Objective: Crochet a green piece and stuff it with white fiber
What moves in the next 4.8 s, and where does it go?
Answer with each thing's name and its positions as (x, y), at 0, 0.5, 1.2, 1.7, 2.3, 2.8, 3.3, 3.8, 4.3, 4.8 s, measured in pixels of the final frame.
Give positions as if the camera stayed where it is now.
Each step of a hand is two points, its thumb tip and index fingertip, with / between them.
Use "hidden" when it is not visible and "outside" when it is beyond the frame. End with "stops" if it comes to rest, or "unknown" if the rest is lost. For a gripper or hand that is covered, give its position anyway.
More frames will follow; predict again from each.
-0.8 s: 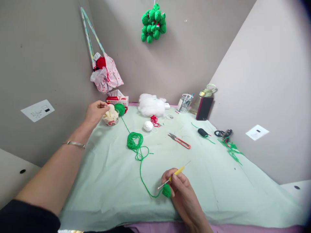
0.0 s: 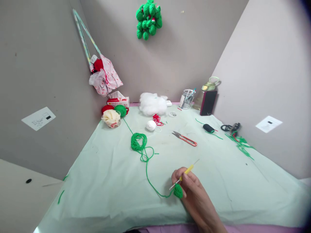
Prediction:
yellow-handled crochet hook: (187, 172) (193, 168) (202, 166) (206, 175) (204, 179) (204, 171) (202, 214) (202, 184) (201, 171) (184, 212)
small green crochet piece: (178, 191) (185, 181) (187, 178) (183, 185) (174, 184) (168, 180) (165, 177) (170, 179) (170, 185) (164, 175)
right hand: (182, 172)/(177, 178) (189, 166)/(183, 168) (196, 163)/(189, 166) (197, 171)/(187, 173) (185, 177)/(180, 176) (190, 170)/(182, 174) (179, 190)/(170, 184) (181, 177)/(175, 177) (192, 170)/(187, 176) (175, 184)/(167, 176)

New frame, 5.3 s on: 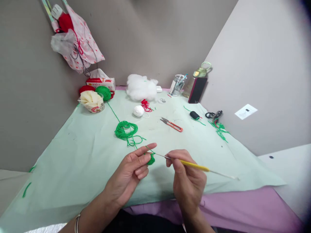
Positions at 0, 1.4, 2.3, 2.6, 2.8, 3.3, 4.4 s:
yellow-handled crochet hook: (194, 166) (184, 187) (189, 161) (184, 154) (188, 157) (193, 170) (184, 162)
left hand: (155, 155)/(157, 146) (156, 162)/(153, 145) (155, 156)/(156, 146) (155, 159)/(158, 149) (155, 161)/(157, 149) (156, 161)/(155, 147) (157, 159)/(157, 147)
right hand: (170, 159)/(164, 156) (165, 171)/(155, 168) (171, 158)/(165, 158) (171, 153)/(164, 157) (172, 156)/(164, 159) (173, 165)/(163, 164) (169, 158)/(162, 159)

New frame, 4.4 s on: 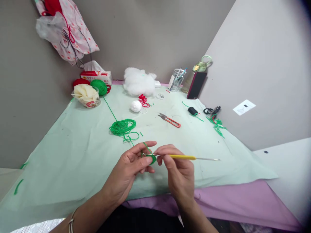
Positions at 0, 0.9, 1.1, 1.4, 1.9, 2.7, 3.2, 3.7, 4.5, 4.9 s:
yellow-handled crochet hook: (182, 157) (179, 176) (186, 156) (191, 162) (179, 171) (187, 154) (184, 154) (192, 160) (166, 190) (182, 159)
right hand: (166, 154)/(159, 155) (162, 162)/(154, 158) (170, 154)/(162, 156) (172, 157)/(164, 158) (159, 162)/(152, 158) (170, 151)/(164, 152) (168, 152)/(161, 153) (171, 158)/(161, 156) (157, 165)/(149, 161) (164, 154)/(157, 154)

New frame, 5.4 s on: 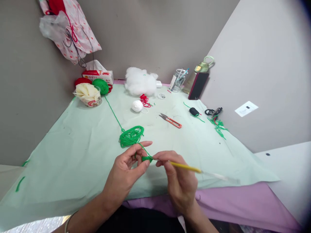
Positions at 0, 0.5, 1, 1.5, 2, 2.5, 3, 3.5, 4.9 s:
yellow-handled crochet hook: (186, 167) (182, 162) (190, 160) (172, 191) (182, 170) (184, 159) (184, 175) (182, 166) (167, 189)
small green crochet piece: (147, 159) (152, 162) (149, 161) (149, 161) (152, 159) (154, 160) (149, 159) (154, 161) (148, 161)
left hand: (152, 159)/(152, 146) (154, 158)/(153, 142) (152, 158)/(152, 142) (154, 159)/(150, 141) (157, 158)/(154, 141) (157, 156)/(158, 143) (153, 158)/(153, 144) (157, 160)/(157, 145) (155, 159)/(153, 145)
right hand: (163, 162)/(154, 159) (164, 156)/(157, 156) (171, 159)/(161, 158) (158, 169)/(149, 162) (160, 161)/(154, 157) (166, 154)/(159, 154) (164, 164)/(155, 159) (163, 158)/(157, 157) (157, 168)/(150, 162)

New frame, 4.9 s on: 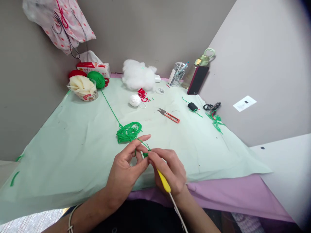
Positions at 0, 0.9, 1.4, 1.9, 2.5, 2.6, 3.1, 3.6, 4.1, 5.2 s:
yellow-handled crochet hook: (164, 181) (189, 153) (193, 168) (175, 178) (185, 147) (187, 148) (165, 191) (178, 167) (184, 153) (174, 174)
small green crochet piece: (146, 155) (147, 154) (149, 153) (151, 158) (151, 155) (150, 155) (147, 157) (150, 153) (153, 155) (149, 152)
loose coil of green yarn: (129, 132) (129, 132) (131, 135) (132, 137) (132, 137) (132, 137) (131, 138) (133, 140) (136, 142) (141, 144)
right hand: (154, 162)/(147, 156) (171, 152)/(160, 151) (170, 158)/(161, 153) (160, 158)/(153, 153) (173, 146)/(164, 148) (173, 147)/(164, 149) (156, 166)/(148, 158) (159, 155)/(151, 151) (166, 148)/(159, 148) (158, 159)/(152, 152)

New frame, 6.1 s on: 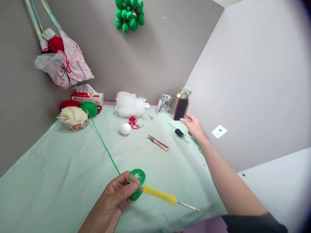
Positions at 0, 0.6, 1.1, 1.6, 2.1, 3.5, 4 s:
yellow-handled crochet hook: (159, 195) (153, 187) (147, 181) (163, 210) (215, 193) (174, 206) (171, 215)
small green crochet piece: (136, 193) (131, 184) (127, 177) (140, 205) (212, 207) (150, 214) (142, 216)
loose coil of green yarn: (138, 177) (138, 177) (138, 177) (117, 170) (88, 160) (33, 177) (33, 177)

